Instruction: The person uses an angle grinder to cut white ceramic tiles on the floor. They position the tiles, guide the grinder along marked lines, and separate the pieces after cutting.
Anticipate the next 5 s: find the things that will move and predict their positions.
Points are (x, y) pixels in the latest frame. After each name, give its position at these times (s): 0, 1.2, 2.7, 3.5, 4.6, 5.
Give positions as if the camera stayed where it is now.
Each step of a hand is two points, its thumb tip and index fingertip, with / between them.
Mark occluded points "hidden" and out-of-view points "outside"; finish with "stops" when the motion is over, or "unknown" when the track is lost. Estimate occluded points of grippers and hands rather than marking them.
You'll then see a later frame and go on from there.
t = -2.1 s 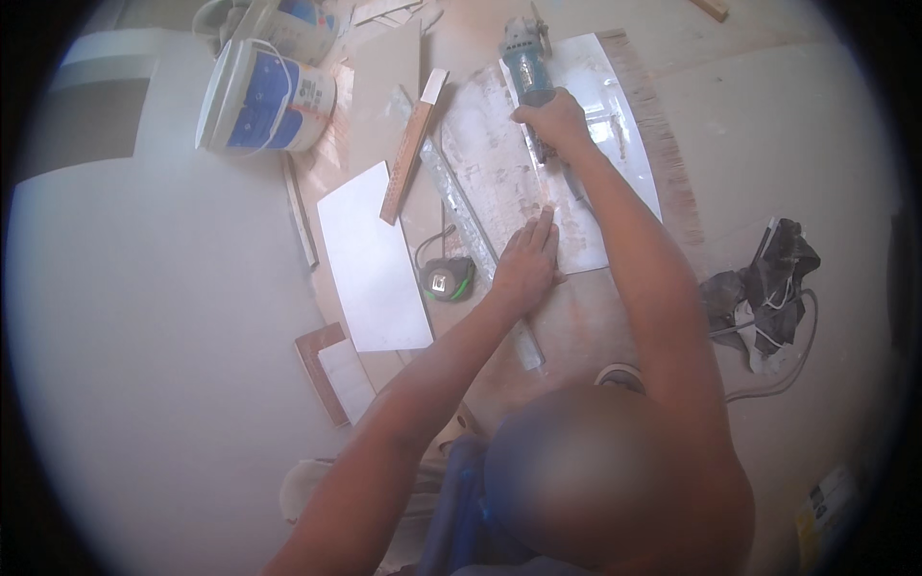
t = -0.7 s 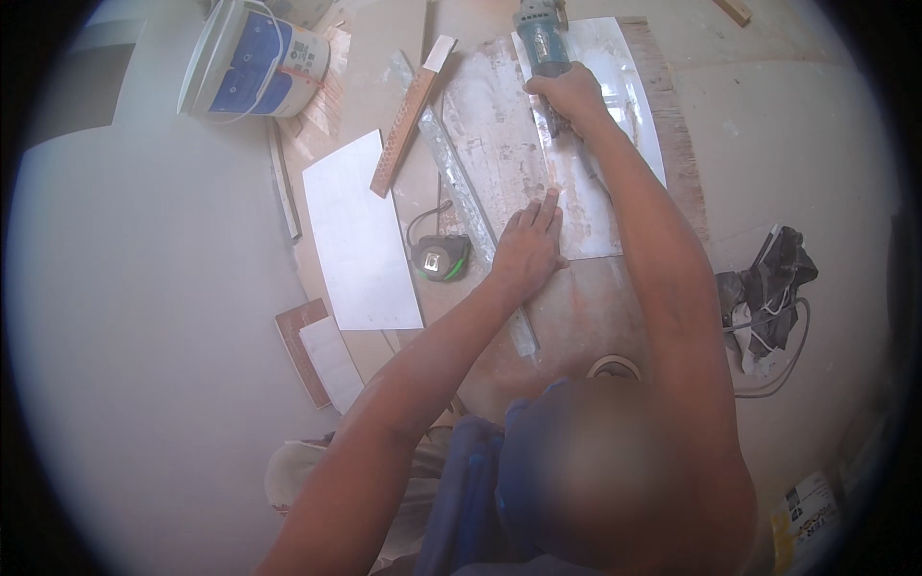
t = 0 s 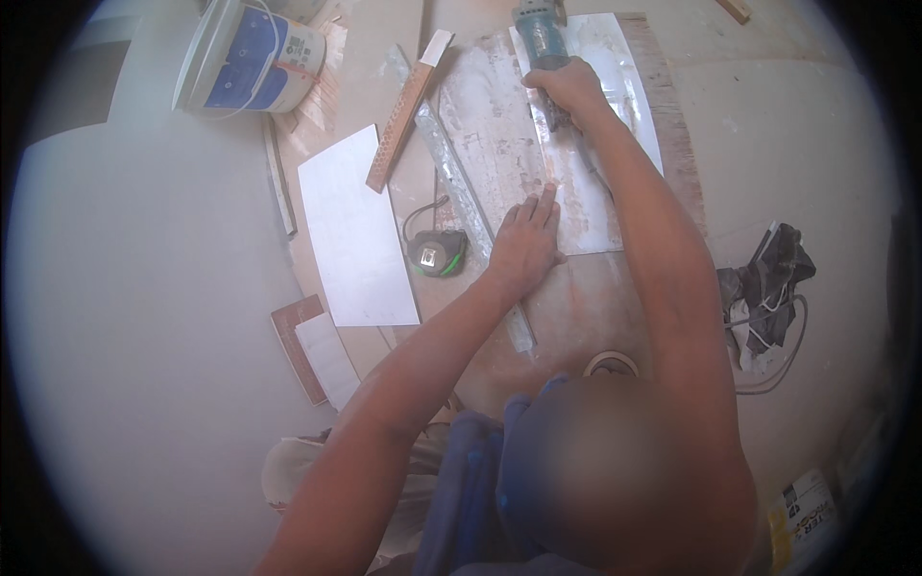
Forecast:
teal angle grinder: (543, 46) (547, 50) (553, 72) (555, 86) (562, 105) (565, 112)
right hand: (526, 82)/(552, 76) (528, 88)/(553, 83) (534, 113)/(559, 104) (540, 129)/(566, 119) (544, 151)/(573, 139) (547, 161)/(574, 145)

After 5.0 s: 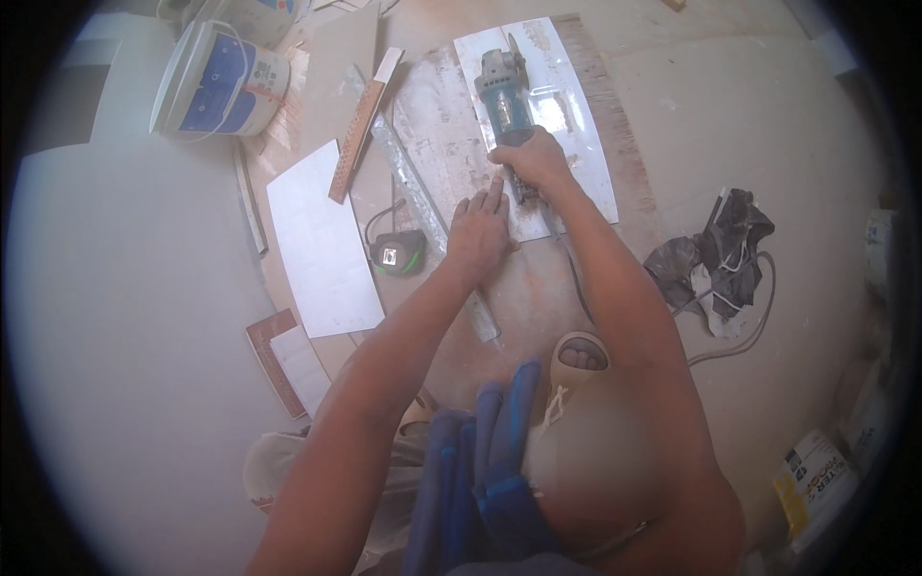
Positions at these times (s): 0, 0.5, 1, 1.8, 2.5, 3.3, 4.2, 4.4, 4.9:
teal angle grinder: (509, 112) (512, 121) (513, 127) (516, 143) (518, 162) (524, 171) (531, 198) (531, 202) (535, 216)
left hand: (513, 246)/(501, 196) (512, 247)/(501, 196) (512, 246)/(500, 195) (513, 245)/(503, 195) (507, 246)/(499, 209) (507, 245)/(498, 196) (500, 232)/(498, 196) (504, 235)/(500, 194) (507, 241)/(500, 196)
right hand: (495, 157)/(521, 142) (495, 166)/(524, 150) (500, 173)/(530, 156) (501, 190)/(537, 167) (506, 210)/(534, 190) (510, 223)/(541, 200) (513, 248)/(545, 225) (515, 253)/(546, 228) (522, 266)/(545, 243)

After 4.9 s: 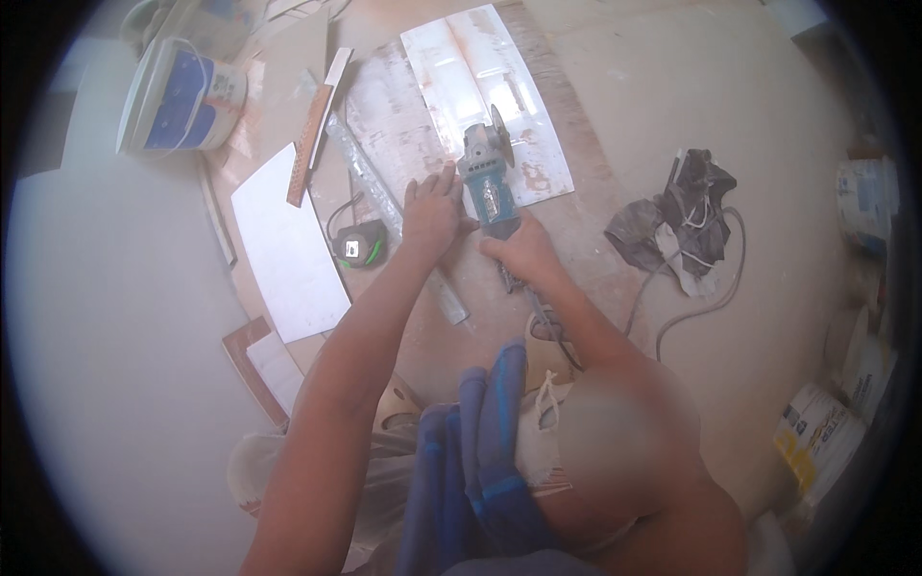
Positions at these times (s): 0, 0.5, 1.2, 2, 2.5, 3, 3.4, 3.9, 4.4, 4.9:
teal angle grinder: (491, 194) (495, 211) (495, 220) (504, 244) (507, 254) (510, 261) (500, 229) (491, 196) (496, 215) (507, 244)
right hand: (482, 244)/(504, 221) (486, 262)/(509, 230) (487, 270)/(513, 240) (497, 293)/(518, 266) (500, 304)/(522, 276) (503, 310)/(523, 281) (495, 280)/(517, 241) (485, 245)/(505, 217) (490, 262)/(507, 234) (499, 290)/(516, 258)

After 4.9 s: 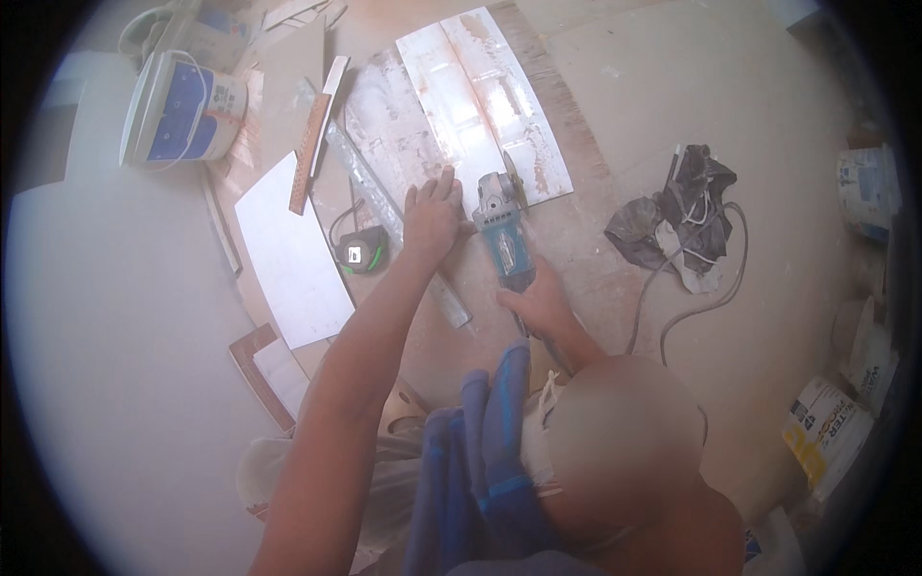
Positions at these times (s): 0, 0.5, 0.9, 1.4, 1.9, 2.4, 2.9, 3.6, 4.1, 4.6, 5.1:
teal angle grinder: (507, 246) (504, 241) (510, 253) (511, 260) (455, 87) (426, 53) (427, 52) (429, 51) (427, 53) (435, 63) (439, 75)
right hand: (500, 292)/(516, 261) (500, 288)/(516, 258) (503, 301)/(520, 271) (505, 309)/(520, 280) (449, 137)/(479, 113) (419, 92)/(446, 78) (417, 89)/(441, 80) (418, 87)/(435, 84) (418, 89)/(438, 87) (422, 101)/(441, 99) (430, 118)/(451, 110)

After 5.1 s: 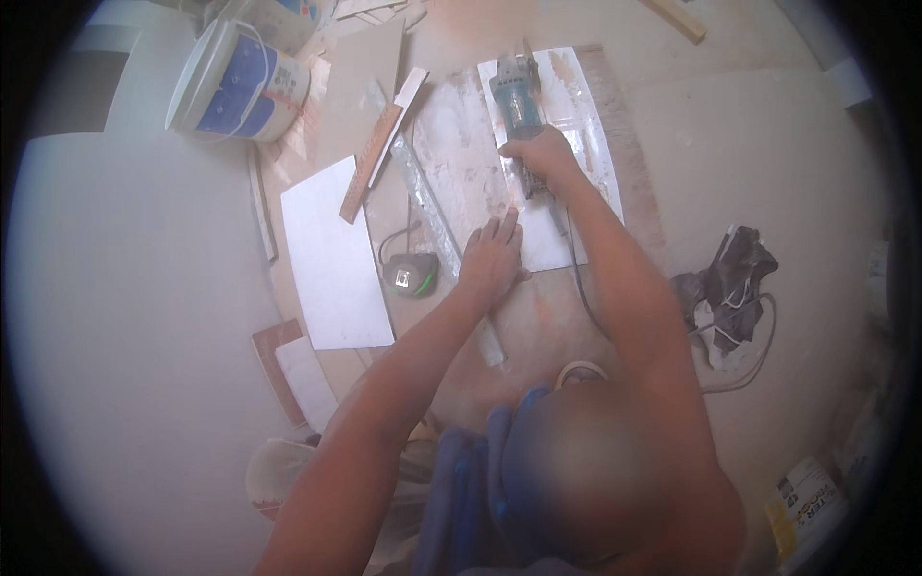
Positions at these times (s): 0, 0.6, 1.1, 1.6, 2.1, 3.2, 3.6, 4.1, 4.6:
teal angle grinder: (519, 109) (526, 130) (531, 149) (534, 168) (539, 188) (551, 244) (557, 279) (585, 242) (607, 236)
left hand: (524, 277)/(514, 228) (524, 275)/(515, 226) (524, 274)/(515, 225) (523, 273)/(515, 221) (522, 274)/(517, 226) (516, 263)/(514, 224) (538, 293)/(531, 248) (567, 331)/(563, 288) (592, 336)/(588, 287)
right hand: (503, 153)/(523, 147) (509, 173)/(532, 163) (514, 192)/(539, 177) (518, 210)/(544, 192) (523, 231)/(551, 212) (531, 284)/(554, 262) (542, 314)/(563, 288) (558, 282)/(583, 256) (578, 276)/(601, 248)

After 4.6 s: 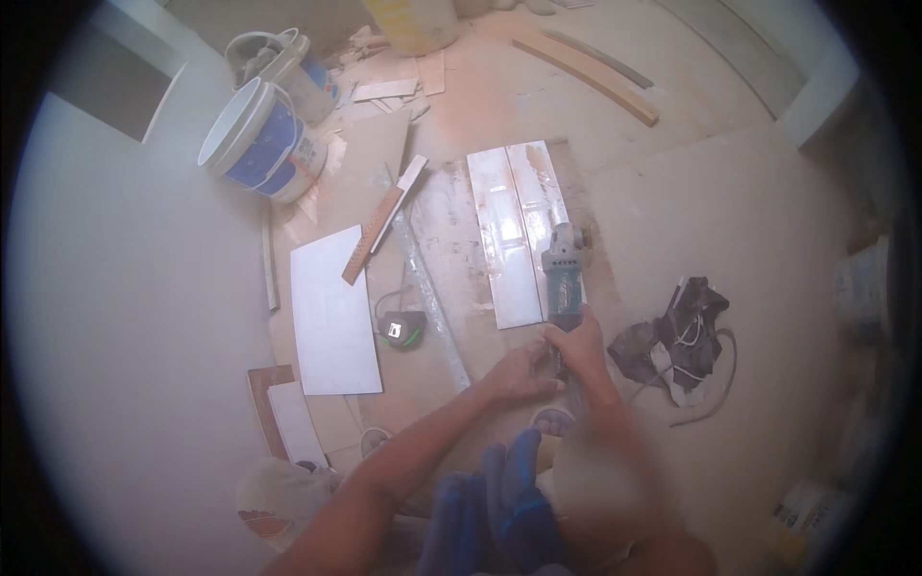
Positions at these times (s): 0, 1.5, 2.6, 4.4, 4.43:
teal angle grinder: (563, 288) (652, 238) (684, 241) hidden hidden
left hand: (559, 381)/(555, 342) (405, 405)/(415, 373) (306, 568)/(315, 548) unknown
right hand: (545, 330)/(565, 308) (642, 271)/(675, 255) outside unknown

